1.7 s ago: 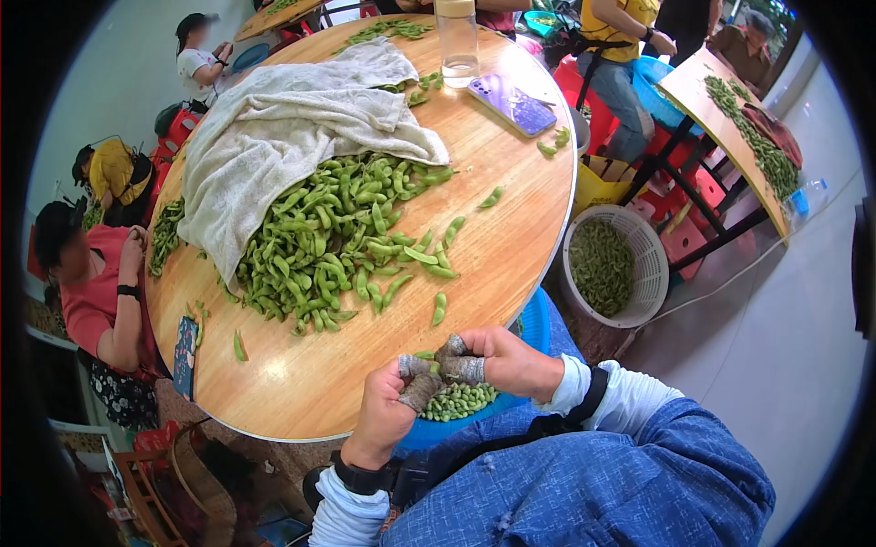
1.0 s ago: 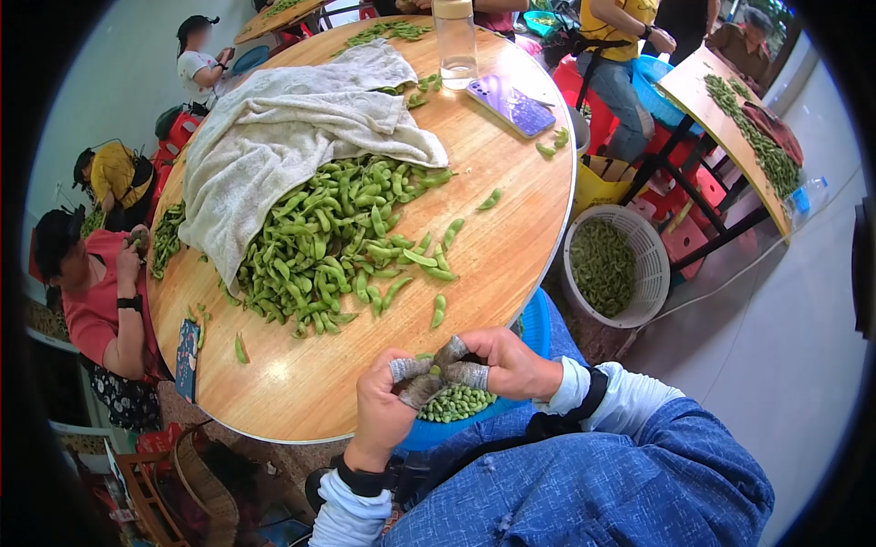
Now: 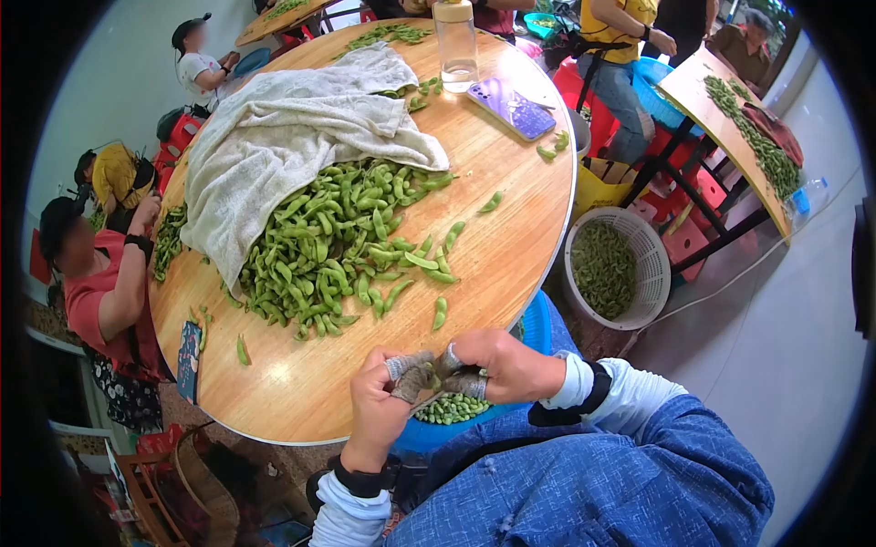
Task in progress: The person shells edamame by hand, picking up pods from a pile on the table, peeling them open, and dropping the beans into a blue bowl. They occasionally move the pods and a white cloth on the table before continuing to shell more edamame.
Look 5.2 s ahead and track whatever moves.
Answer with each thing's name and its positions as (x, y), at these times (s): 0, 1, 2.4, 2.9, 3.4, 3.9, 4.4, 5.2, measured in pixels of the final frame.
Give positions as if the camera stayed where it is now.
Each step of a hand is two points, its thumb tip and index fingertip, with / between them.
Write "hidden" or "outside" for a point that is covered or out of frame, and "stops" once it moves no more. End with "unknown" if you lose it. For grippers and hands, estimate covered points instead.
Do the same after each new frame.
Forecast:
green edamame pod: (434, 375) (592, 238) hidden hidden hidden hidden hidden hidden
left hand: (427, 373)/(427, 359) (429, 399)/(446, 384) (428, 363)/(422, 305) (414, 374)/(356, 336) (427, 386)/(407, 370) (417, 370)/(356, 306) (447, 377)/(410, 313) (440, 320)/(436, 299)
right hand: (456, 382)/(447, 373) (616, 247)/(611, 239) (499, 386)/(482, 429) (433, 431)/(388, 337) (442, 448)/(376, 373) (488, 400)/(385, 356) (489, 416)/(407, 354) (480, 352)/(462, 323)

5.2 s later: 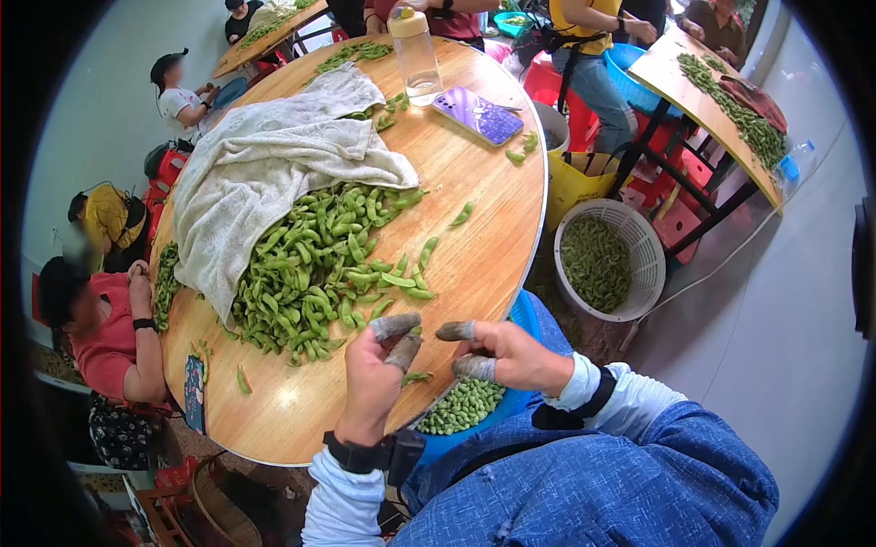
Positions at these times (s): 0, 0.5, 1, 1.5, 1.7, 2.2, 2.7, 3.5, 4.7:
green edamame pod: (415, 331) (411, 380) (413, 378) (418, 379) (415, 381) (413, 376) (417, 376) (403, 387) (407, 382)
left hand: (417, 338)/(412, 317) (390, 377)/(408, 376) (411, 388)/(416, 381) (425, 393)/(418, 377) (415, 392)/(411, 376) (409, 398)/(400, 380) (409, 406)/(402, 381) (404, 397)/(397, 381) (415, 399)/(415, 384)
right hand: (457, 365)/(439, 339) (447, 374)/(429, 364) (439, 384)/(410, 360) (426, 380)/(412, 370) (423, 381)/(411, 368) (422, 379)/(417, 385) (424, 375)/(418, 382) (409, 390)/(405, 391) (412, 372)/(410, 379)

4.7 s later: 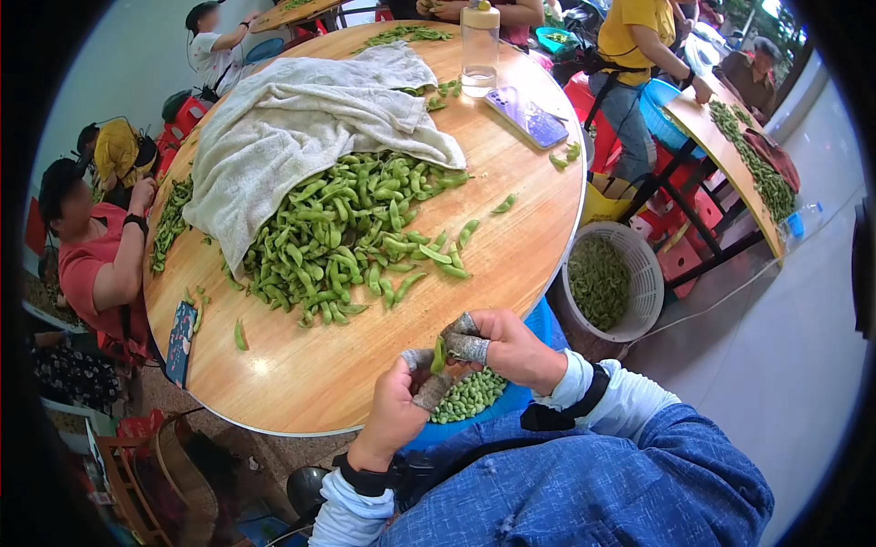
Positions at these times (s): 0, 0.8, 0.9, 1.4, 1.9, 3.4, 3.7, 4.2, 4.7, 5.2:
green edamame pod: (439, 356) (438, 364) (444, 363) (435, 364) (436, 388) hidden hidden hidden hidden hidden
green edamame pod: (408, 286) (408, 286) (408, 286) (408, 286) (408, 286) (430, 362) (431, 363) (435, 360) (436, 354) (421, 364)
left hand: (445, 374)/(445, 359) (411, 370)/(428, 384) (438, 367)/(447, 375) (420, 361)/(430, 364) (437, 398)/(442, 385) (429, 368)/(430, 368) (433, 370)/(430, 369) (436, 368)/(430, 367) (442, 366)/(436, 366) (464, 373)/(444, 379)
right hand: (450, 345)/(445, 352) (451, 377)/(451, 383) (452, 375)/(454, 380) (449, 383)/(448, 379) (470, 396)/(457, 387) (454, 362)/(443, 360) (451, 366)/(441, 363) (456, 360)/(448, 364) (451, 359)/(440, 357) (456, 361)/(452, 366)

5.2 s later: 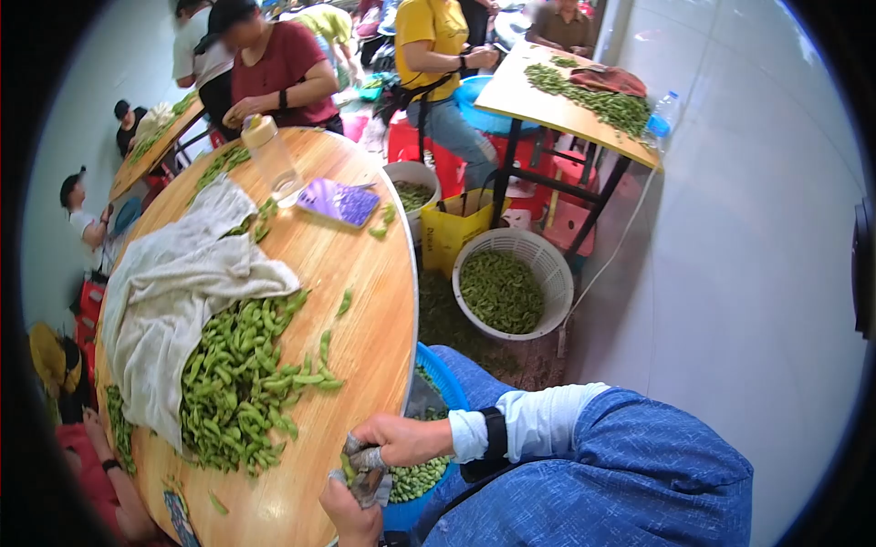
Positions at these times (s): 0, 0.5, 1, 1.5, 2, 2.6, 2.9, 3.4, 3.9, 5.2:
left hand: (368, 470)/(360, 479) (350, 474)/(329, 476) (302, 478)/(333, 482) (348, 480)/(344, 472) (343, 472)/(340, 463) (350, 475)/(344, 471) (338, 474)/(350, 475) (344, 477)/(345, 474) (337, 475)/(340, 474) (320, 477)/(325, 473)
right hand: (355, 464)/(357, 468) (350, 469)/(353, 467) (344, 471)/(345, 475) (350, 472)/(346, 468) (345, 457)/(340, 458) (348, 466)/(342, 468) (345, 468)/(339, 471) (344, 467)/(342, 465) (347, 463)/(342, 467) (349, 482)/(338, 475)

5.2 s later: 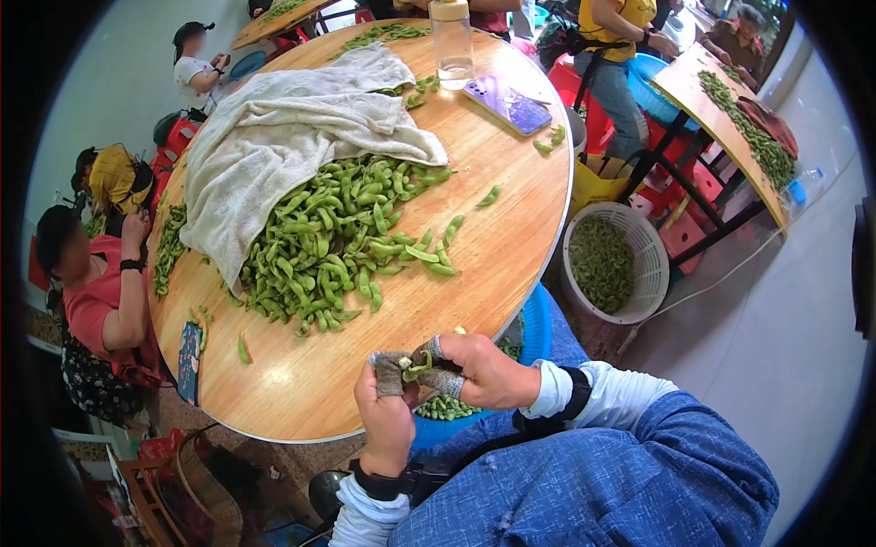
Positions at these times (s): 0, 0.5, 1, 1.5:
left hand: (393, 363)/(400, 359) (390, 357)/(396, 360) (402, 382)/(403, 364) (390, 380)/(394, 370)

